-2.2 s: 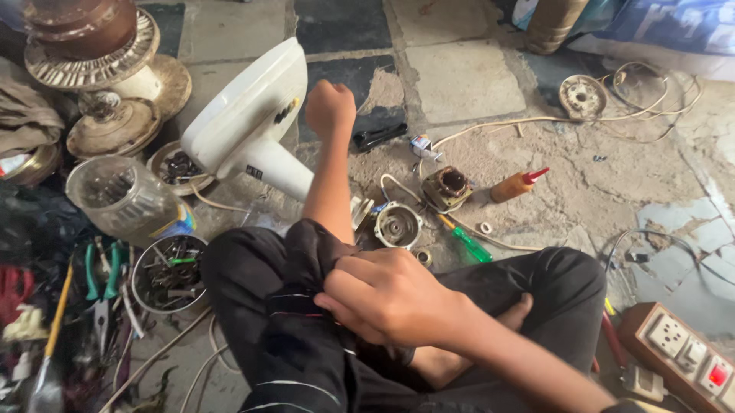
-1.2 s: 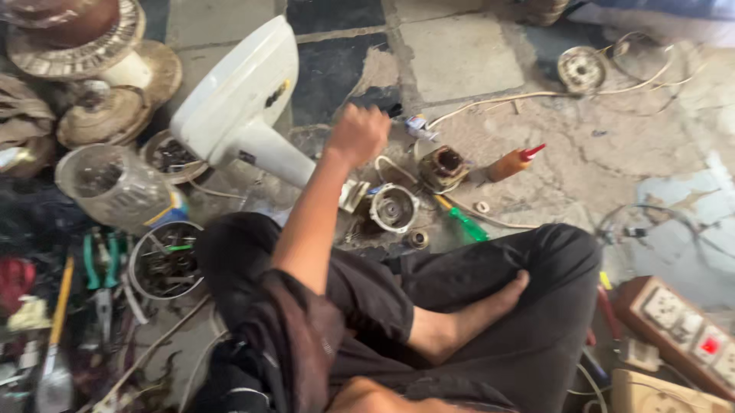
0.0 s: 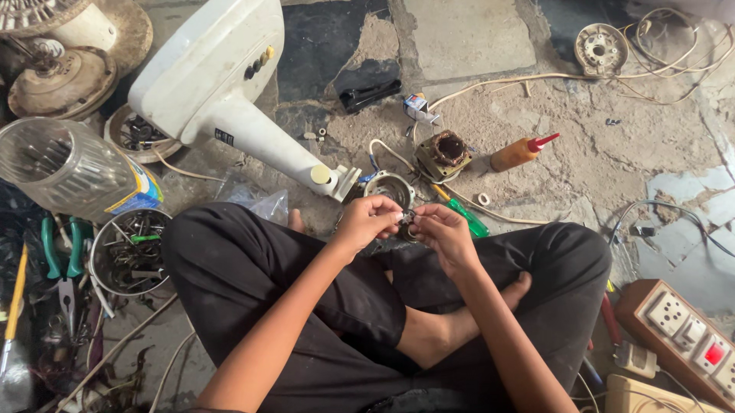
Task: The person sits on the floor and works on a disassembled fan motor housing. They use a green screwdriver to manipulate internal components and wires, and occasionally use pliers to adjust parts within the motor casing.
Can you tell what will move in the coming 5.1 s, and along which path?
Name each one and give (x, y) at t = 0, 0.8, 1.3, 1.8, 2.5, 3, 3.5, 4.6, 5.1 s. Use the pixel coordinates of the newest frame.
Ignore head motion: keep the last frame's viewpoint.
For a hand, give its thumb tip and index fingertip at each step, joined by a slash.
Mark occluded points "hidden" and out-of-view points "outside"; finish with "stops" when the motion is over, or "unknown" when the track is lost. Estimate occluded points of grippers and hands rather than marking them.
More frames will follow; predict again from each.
round metal bushing cap: (410, 232) (410, 232) (410, 232) (410, 232) (410, 232) (415, 232) (420, 224) (431, 209) (476, 200)
small dark spring washer: (407, 217) (403, 217) (389, 202) stops
left hand: (398, 213)/(399, 213) (393, 216)/(394, 208) (359, 178)/(355, 173) (364, 182)/(360, 181) (367, 187)/(363, 183) (367, 184)/(363, 183) (372, 185)/(370, 183) (360, 177)/(370, 177) (341, 171)/(348, 171)
right hand: (420, 217)/(417, 213) (403, 234)/(408, 208) (390, 215)/(394, 192) (388, 211)/(392, 193) (399, 203)/(412, 183) (415, 244)/(424, 226) (420, 234)/(425, 215) (427, 218)/(439, 201) (471, 204)/(485, 197)

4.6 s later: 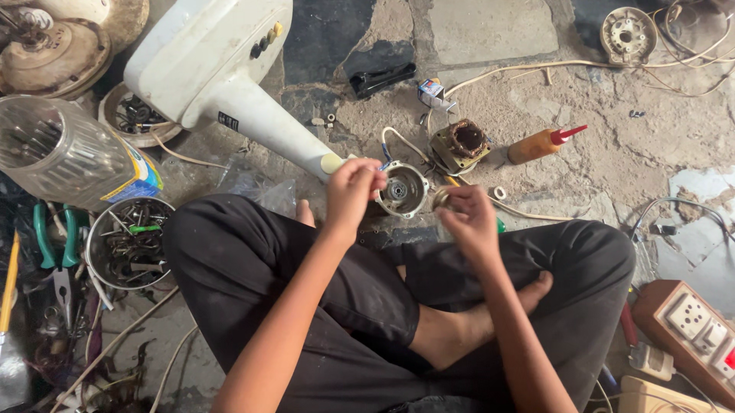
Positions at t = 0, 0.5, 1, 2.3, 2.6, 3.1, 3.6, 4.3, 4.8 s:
round metal bushing cap: (442, 201) (489, 191) (448, 196) (398, 192) stops
left hand: (369, 166)/(379, 165) (350, 160)/(357, 160) (357, 161)/(363, 162) (374, 166)/(376, 168) (374, 167)/(376, 167) (375, 166)/(376, 168) (375, 168)/(371, 157) (379, 174)/(377, 142) (377, 173)/(375, 143)
right hand: (439, 209)/(452, 192) (484, 195)/(498, 188) (457, 204)/(455, 183) (406, 204)/(398, 183) (404, 204)/(397, 182) (404, 204)/(397, 185) (404, 204)/(405, 167) (405, 204)/(405, 169) (404, 203)/(405, 182)

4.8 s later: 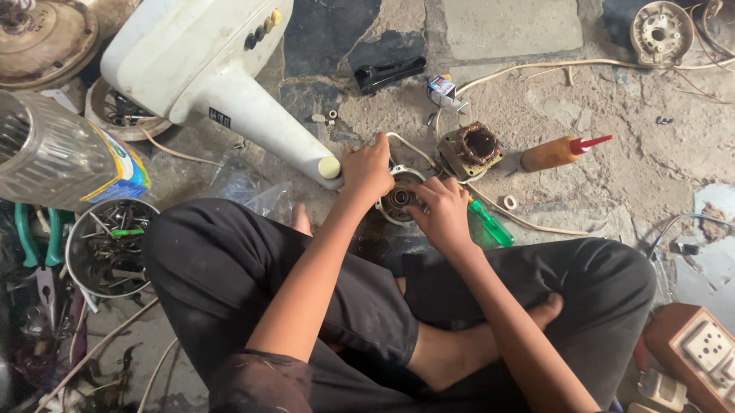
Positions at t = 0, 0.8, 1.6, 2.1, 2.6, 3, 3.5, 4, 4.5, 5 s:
left hand: (379, 175)/(378, 142) (397, 197)/(393, 172) (400, 185)/(393, 187) (396, 178)/(387, 167) (391, 197)/(388, 172) (378, 194)/(394, 162) (376, 188)/(373, 166) (377, 191)/(377, 173) (372, 182)/(377, 175) (342, 173)/(342, 177)
right hand: (406, 211)/(409, 189) (415, 208)/(430, 197) (419, 199)/(430, 197) (421, 200)/(428, 191) (408, 206)/(431, 200) (410, 208)/(429, 199) (397, 202)/(429, 190) (393, 202)/(431, 192) stops

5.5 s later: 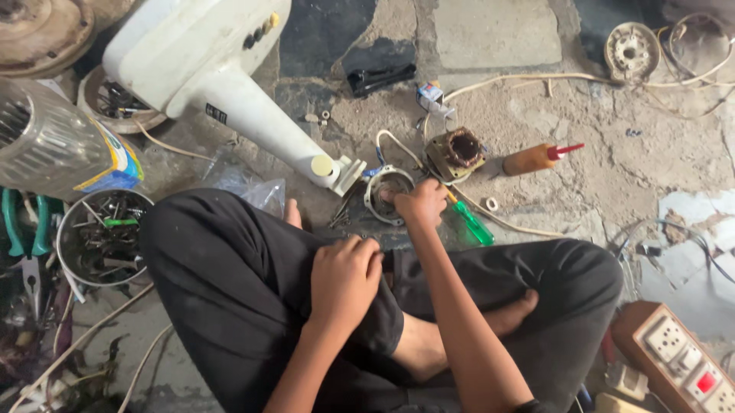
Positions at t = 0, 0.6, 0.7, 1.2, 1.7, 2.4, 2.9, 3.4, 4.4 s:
green-handled screwdriver: (462, 209) (461, 207) (462, 209) (463, 213) (517, 235) (435, 155) (422, 159) (416, 150) (415, 147)
left hand: (382, 260)/(376, 257) (377, 258)/(369, 259) (377, 257)/(370, 258) (380, 257)/(371, 256) (382, 253)/(373, 254) (355, 127)/(361, 125) (359, 129)/(363, 127) (405, 165)/(415, 133) (420, 160)/(422, 134)
right hand: (384, 196)/(432, 186) (452, 222)/(478, 212) (470, 238)/(488, 220) (481, 242)/(489, 226) (538, 273)/(549, 253) (447, 146)/(461, 125) (429, 148)/(443, 128) (413, 148)/(425, 125) (414, 139)/(423, 115)

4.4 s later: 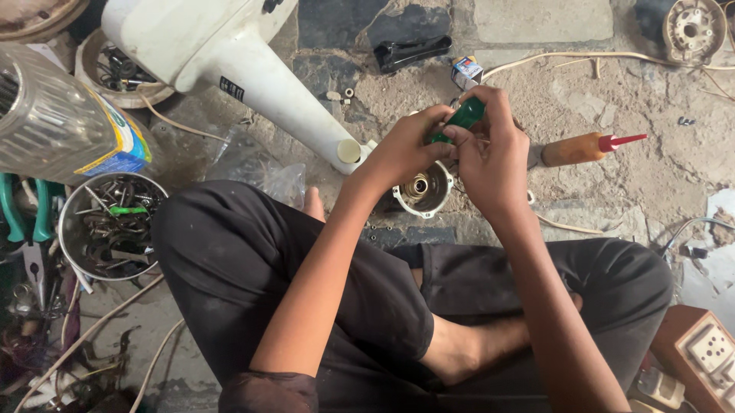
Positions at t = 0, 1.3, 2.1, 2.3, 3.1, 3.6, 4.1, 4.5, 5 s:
green-handled screwdriver: (446, 133) (442, 136) (444, 133) (439, 132) (434, 135) (417, 121) (389, 117) (398, 126) (457, 170)
red-handled pliers: hidden hidden (532, 91) (507, 102) (501, 122) (671, 106) (477, 203) (501, 197) (467, 299)
left hand: (453, 150)/(457, 120) (453, 154)/(461, 146) (455, 153)/(458, 147) (451, 155)/(454, 147) (448, 161)/(451, 154) (437, 134)/(439, 130) (395, 125)/(382, 124) (407, 132)/(390, 136) (464, 181)/(458, 170)
right hand: (453, 127)/(467, 99) (631, 329)/(660, 319) (547, 142)/(538, 62) (551, 135)/(516, 67) (536, 171)/(527, 96) (602, 169)/(673, 86) (502, 239)/(475, 187) (528, 238)/(506, 190) (521, 250)/(536, 199)

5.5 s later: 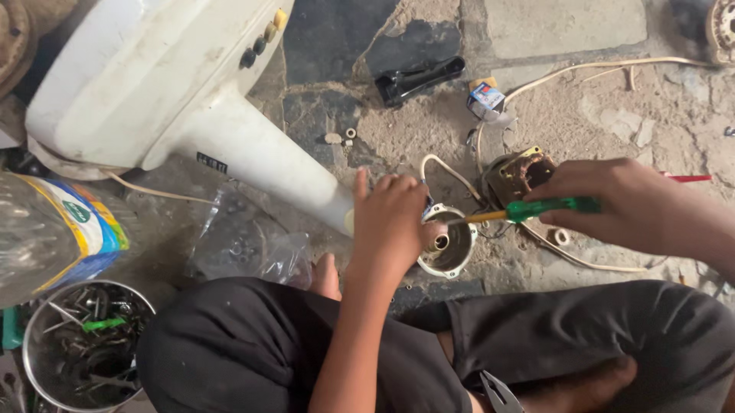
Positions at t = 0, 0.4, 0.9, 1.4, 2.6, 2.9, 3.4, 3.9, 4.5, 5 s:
green-handled screwdriver: (517, 211) (499, 205) (490, 197) (479, 201) (483, 197) (480, 200) (487, 227) (476, 191) (469, 208) (481, 226)
left hand: (442, 223)/(420, 186) (416, 222)/(420, 213) (417, 220)/(420, 215) (417, 218)/(420, 214) (415, 225)/(418, 204) (414, 221)/(418, 203) (420, 234)/(415, 208) (416, 228)/(417, 207) stops
right hand: (538, 228)/(526, 199) (517, 217)/(496, 192) (521, 209)/(485, 187) (517, 200)/(473, 190) (526, 205)/(481, 188) (515, 199)/(474, 191) (534, 241)/(486, 226) (527, 179)/(474, 183) (515, 215)/(468, 206) (544, 243)/(484, 223)

